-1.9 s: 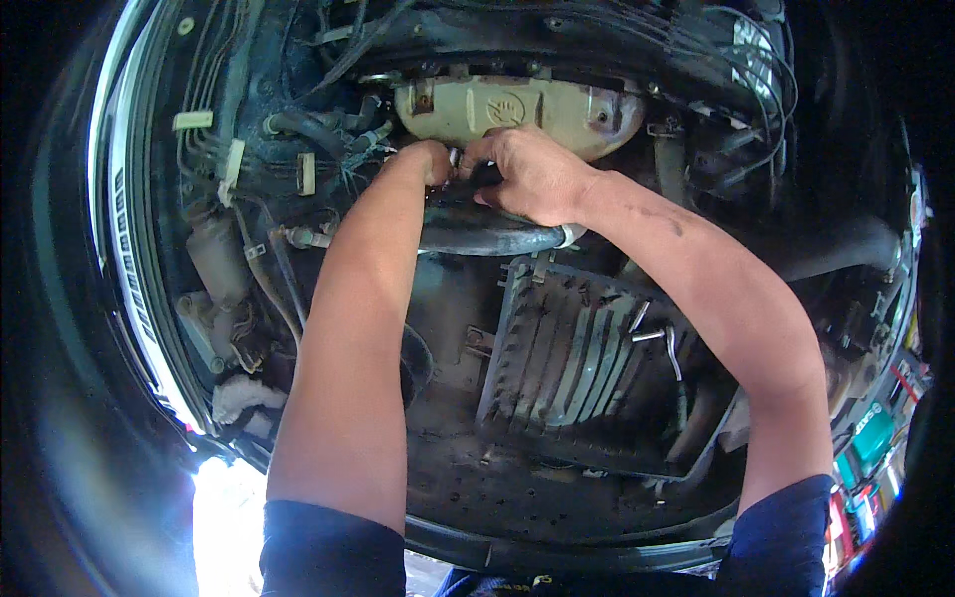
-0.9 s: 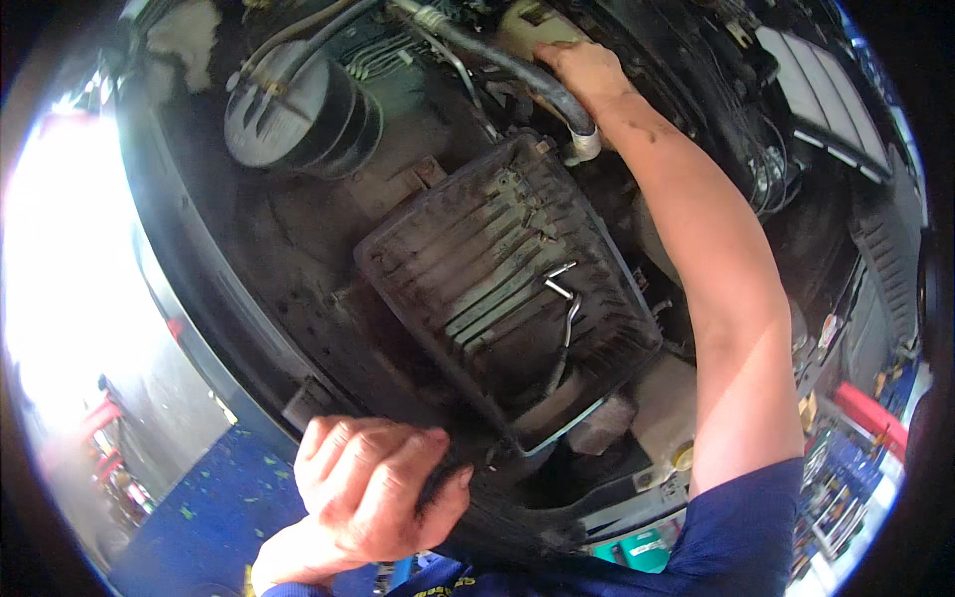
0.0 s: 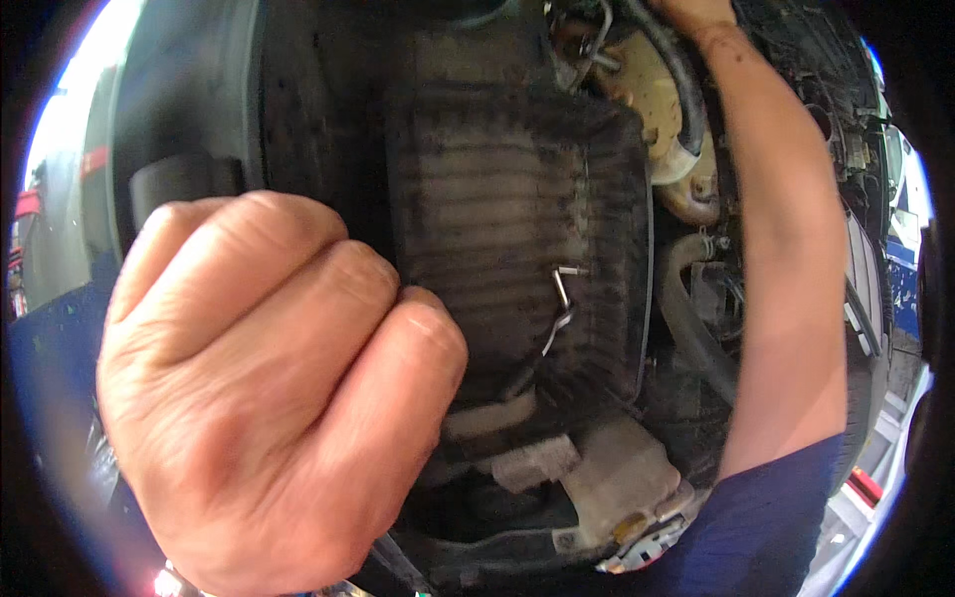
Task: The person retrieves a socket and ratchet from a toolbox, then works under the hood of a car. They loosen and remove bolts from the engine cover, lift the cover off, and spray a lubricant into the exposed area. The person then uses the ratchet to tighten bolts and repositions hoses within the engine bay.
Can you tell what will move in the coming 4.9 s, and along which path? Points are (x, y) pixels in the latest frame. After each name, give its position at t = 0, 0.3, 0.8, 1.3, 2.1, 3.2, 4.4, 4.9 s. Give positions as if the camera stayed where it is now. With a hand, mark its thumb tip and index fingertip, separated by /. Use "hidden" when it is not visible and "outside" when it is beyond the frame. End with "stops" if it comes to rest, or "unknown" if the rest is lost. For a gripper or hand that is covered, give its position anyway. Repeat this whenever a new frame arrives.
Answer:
black-handled ratchet with socket: hidden hidden hidden hidden hidden hidden (652, 77) (647, 30)
left hand: (410, 417)/(388, 333) (429, 401)/(399, 331) (429, 411)/(405, 349) (441, 452)/(423, 380) (461, 497)/(444, 417) (462, 483)/(444, 412) (466, 491)/(447, 419) (459, 481)/(432, 412)
right hand: outside outside (638, 11)/outside (642, 9)/outside (661, 38)/(683, 34) (665, 39)/(688, 34) (668, 63)/(693, 60) (647, 7)/(669, 14)

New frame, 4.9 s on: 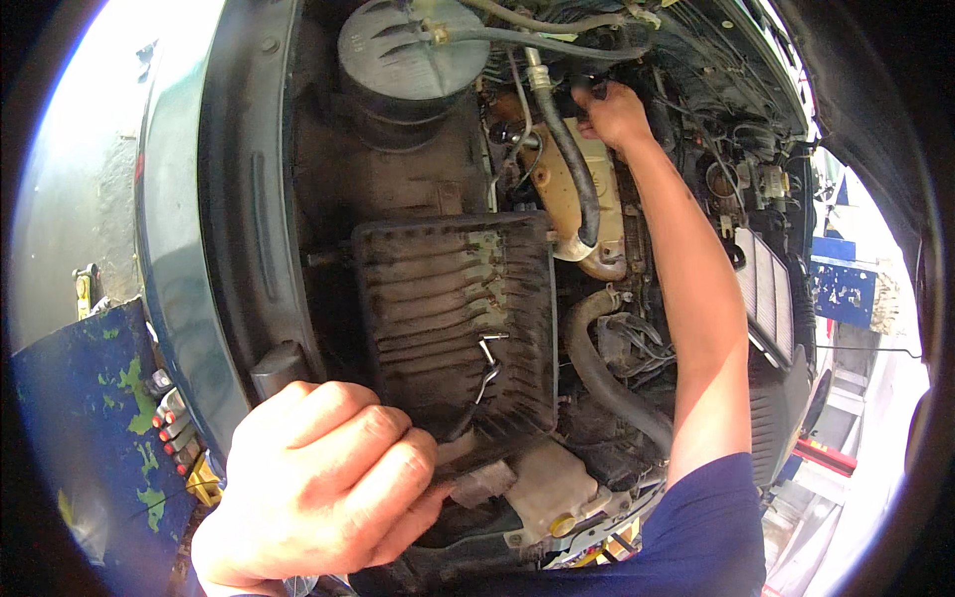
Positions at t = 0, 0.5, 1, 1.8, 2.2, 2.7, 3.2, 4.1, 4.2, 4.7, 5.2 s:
black-handled ratchet with socket: (570, 107) (578, 120) (595, 129) (546, 408) (467, 426) stops
left hand: (433, 486)/(420, 453) (426, 480)/(419, 453) (427, 477)/(416, 449) (422, 439)/(396, 434) (421, 469)/(415, 456) (631, 122)/(612, 113) (506, 144)/(504, 132) (488, 94)/(506, 103) (484, 110)/(506, 109) (498, 134)/(488, 126) (498, 128)/(491, 123)
right hand: (571, 90)/(592, 90) (573, 117)/(587, 120) (628, 123)/(631, 128) (583, 434)/(592, 416) (476, 465)/(501, 454) (454, 507)/(488, 493) (536, 480)/(556, 469) (529, 425)/(547, 414) (536, 433)/(553, 423) (524, 437)/(541, 425) (532, 442)/(546, 429)

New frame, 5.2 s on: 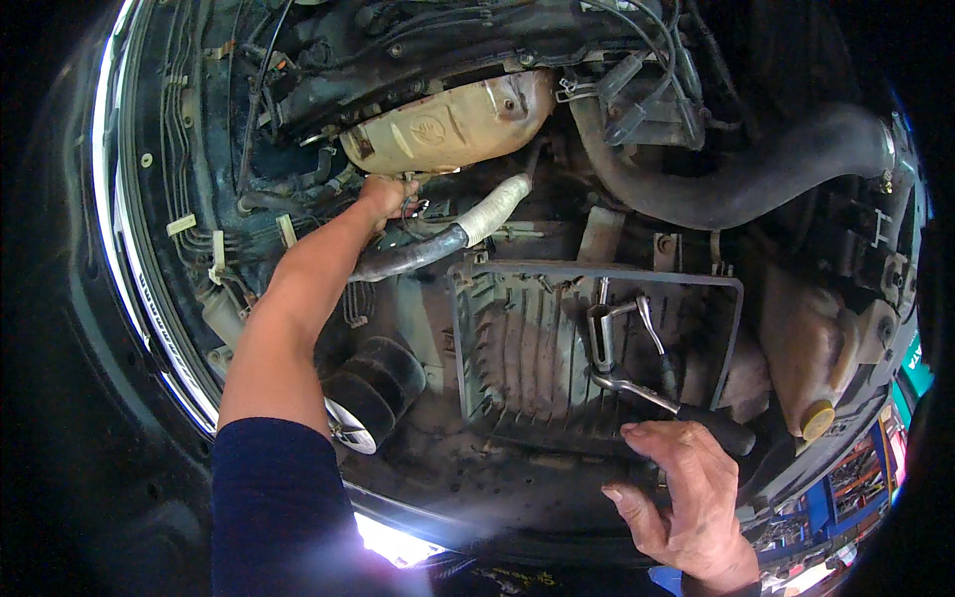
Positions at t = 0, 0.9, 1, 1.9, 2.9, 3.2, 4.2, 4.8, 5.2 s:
left hand: (418, 183)/(415, 186) (439, 189)/(430, 179) (437, 190)/(428, 181) (427, 184)/(420, 183) stops
right hand: (605, 484)/(637, 437) (502, 97)/(526, 114) (503, 98)/(526, 116) (496, 99)/(518, 120) stops

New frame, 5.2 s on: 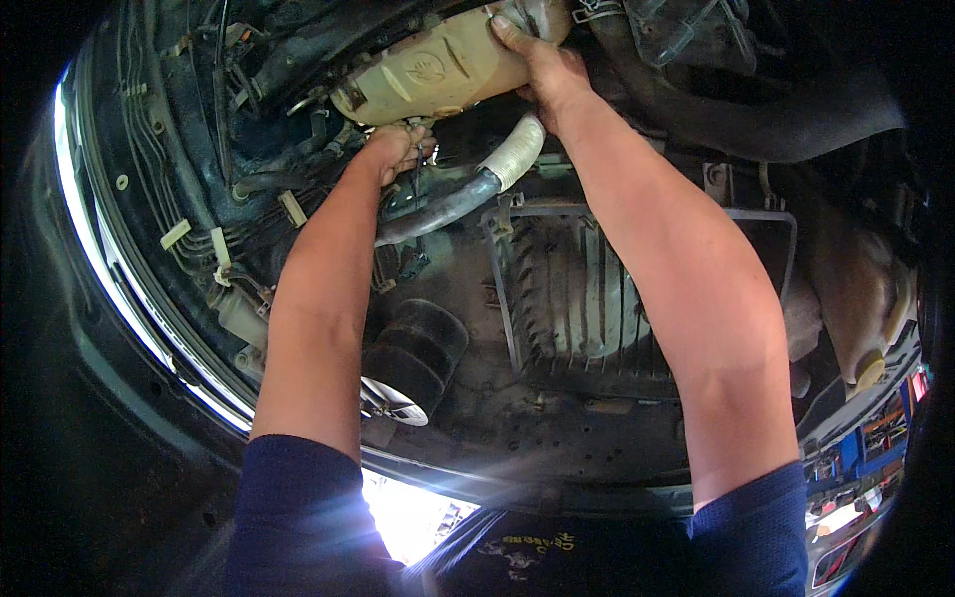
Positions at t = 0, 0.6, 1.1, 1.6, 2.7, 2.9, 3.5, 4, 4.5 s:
tan metal heat shield cover: (448, 64) (447, 65) (447, 64) (446, 63) (452, 74) (453, 88) (449, 93) (450, 75) (446, 72)
oxygen sensor with wire: (416, 137) (416, 140) (419, 143) (389, 129) (647, 318) stops
left hand: (433, 129)/(429, 130) (434, 136)/(416, 134) (425, 144)/(431, 149) (401, 125)/(397, 121) (401, 169)/(375, 143) (423, 109)/(379, 76) (428, 51)/(413, 55) (433, 25)/(418, 30) (421, 11)/(407, 24)
right hand: (493, 29)/(524, 45) (492, 25)/(522, 43) (491, 26)/(521, 45) (489, 25)/(515, 41) (493, 45)/(534, 44) (490, 62)/(536, 59) (477, 66)/(530, 71) (494, 34)/(549, 47) (503, 1)/(550, 27)

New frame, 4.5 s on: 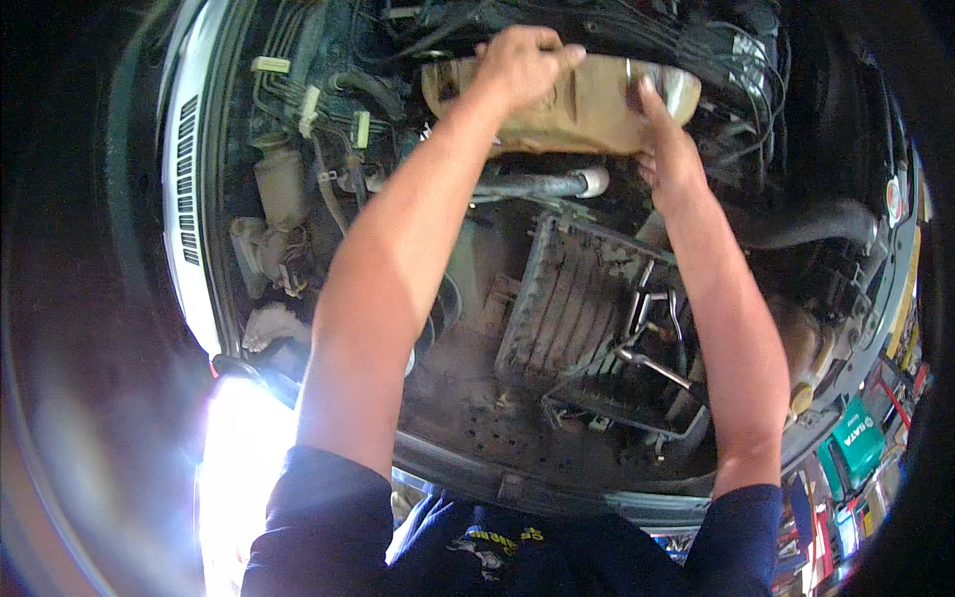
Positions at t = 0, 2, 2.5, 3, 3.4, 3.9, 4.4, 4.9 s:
tan metal heat shield cover: (564, 104) outside outside hidden hidden (812, 430) (662, 470) (715, 437)

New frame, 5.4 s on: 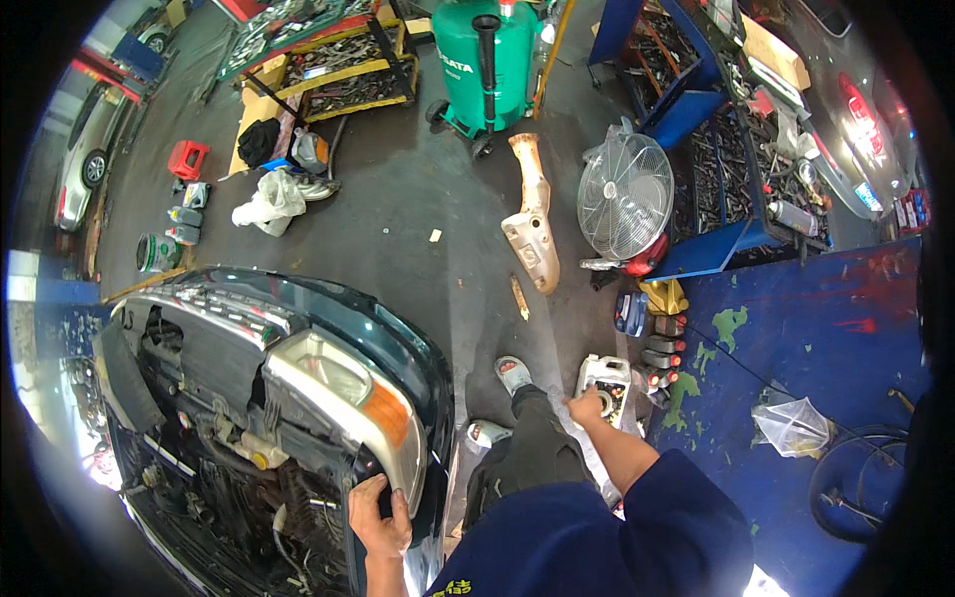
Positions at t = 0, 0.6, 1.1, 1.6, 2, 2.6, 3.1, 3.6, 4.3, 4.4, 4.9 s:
blue and red spray can: hidden hidden hidden hidden (615, 510) (615, 510) (615, 510) (615, 510) (615, 510) (614, 505) (584, 554)
left hand: (396, 493)/(383, 481) (372, 535)/(340, 525) (360, 531)/(336, 533) (339, 543)/(327, 551) (348, 538)/(333, 543) (344, 536)/(344, 542) (410, 587)/(393, 559) (586, 559)/(579, 543) (594, 511)/(600, 504) (597, 510)/(604, 504) (599, 533)/(599, 520)
right hand: (562, 399)/(593, 385) (529, 396)/(547, 382) (502, 321)/(505, 316) (314, 320)/(309, 304) (324, 427)/(304, 407) (324, 417)/(308, 397) (443, 584)/(402, 582) (514, 551)/(500, 550) (604, 508)/(615, 515) (606, 504)/(613, 510) (587, 556)/(581, 546)

